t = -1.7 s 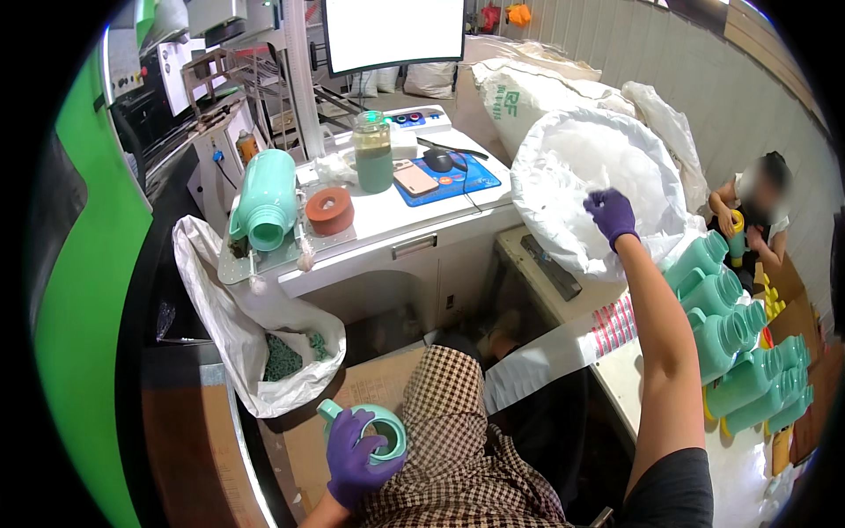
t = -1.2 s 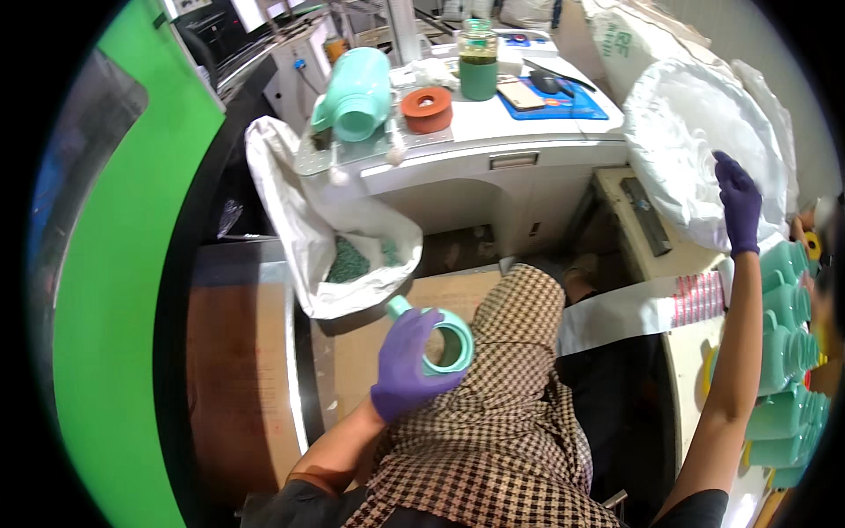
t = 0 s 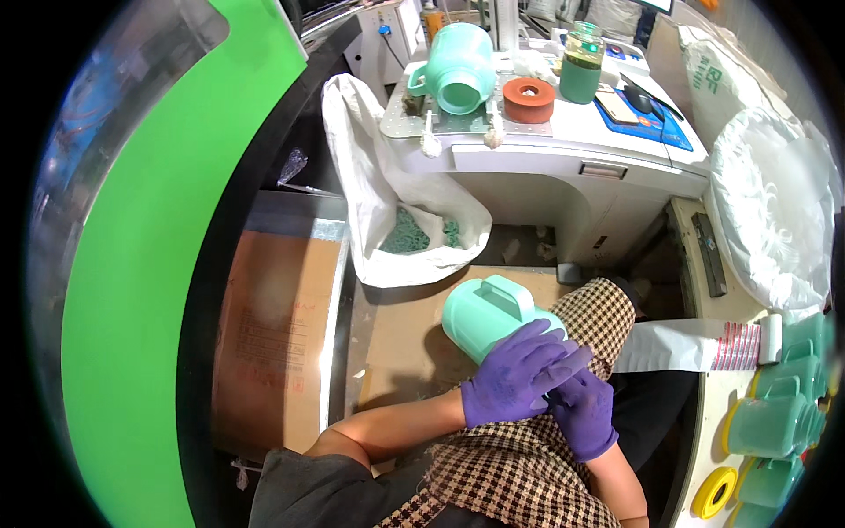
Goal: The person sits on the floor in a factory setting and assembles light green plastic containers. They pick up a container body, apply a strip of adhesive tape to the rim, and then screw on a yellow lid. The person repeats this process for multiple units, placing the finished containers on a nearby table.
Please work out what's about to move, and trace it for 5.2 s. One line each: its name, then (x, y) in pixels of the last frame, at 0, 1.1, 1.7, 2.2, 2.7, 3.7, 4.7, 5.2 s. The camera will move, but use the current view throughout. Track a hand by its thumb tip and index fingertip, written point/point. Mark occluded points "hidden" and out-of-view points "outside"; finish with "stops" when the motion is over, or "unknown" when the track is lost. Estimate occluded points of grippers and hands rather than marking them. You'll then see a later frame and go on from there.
light green plastic container: (499, 323) (626, 356) (623, 358) (624, 360) (582, 326) (626, 389) (765, 499) (757, 488)
yellow screw-on lid: (716, 492) (716, 492) (716, 492) (716, 492) (716, 492) (708, 423) (734, 488) (731, 476)
small red and white sticker: hidden hidden (688, 328) (636, 332) hidden hidden hidden hidden
left hand: (551, 395)/(583, 352) (538, 439)/(556, 448) (532, 427)/(562, 456) (537, 419)/(567, 459) (544, 393)/(574, 358) (518, 317)/(533, 313) (579, 426)/(594, 411) (481, 154)/(464, 102)
right hand: (553, 396)/(543, 374) (706, 340)/(712, 342) (691, 334)/(690, 332) (649, 324)/(650, 327) (693, 379)/(724, 370) (677, 456)/(693, 408) (728, 501)/(732, 495) (709, 487)/(722, 484)

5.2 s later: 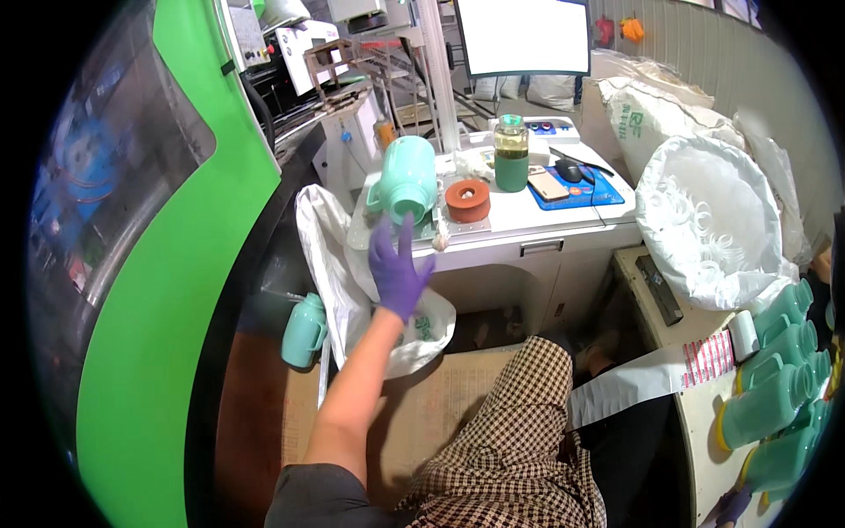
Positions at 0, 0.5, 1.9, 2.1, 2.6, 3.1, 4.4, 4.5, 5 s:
light green plastic container: (407, 178) (449, 245) (613, 408) (601, 426) (613, 417) (582, 435) (762, 487) (765, 478) hidden
yellow screw-on lid: hidden hidden hidden (741, 462) (686, 418) (663, 452) (717, 489) (723, 486) hidden
left hand: (431, 257)/(410, 216) (387, 313)/(360, 286) (527, 389)/(539, 376) (499, 375)/(520, 376) (484, 385)/(500, 385) (488, 388)/(505, 389) (609, 496)/(635, 469) (565, 464)/(578, 442) (335, 367)/(324, 359)

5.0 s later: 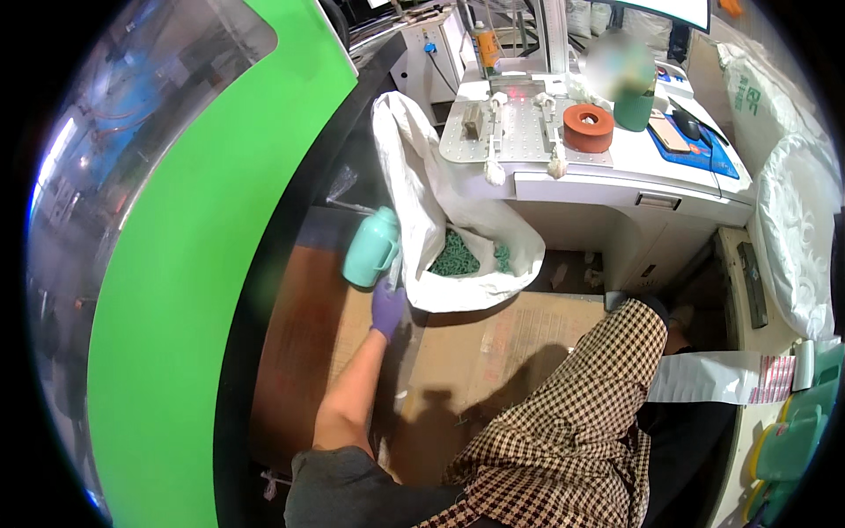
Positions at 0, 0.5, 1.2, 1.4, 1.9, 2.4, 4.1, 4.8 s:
light green plastic container: (371, 248) (375, 258) (572, 405) (595, 397) (574, 387) (597, 367) (604, 361) (601, 345)
left hand: (407, 288)/(395, 278) (409, 265)/(383, 262) (527, 361)/(534, 344) (563, 349)/(572, 331) (594, 436)/(625, 391) (586, 400)/(601, 365) (588, 387)/(591, 319) (593, 400)/(626, 355)

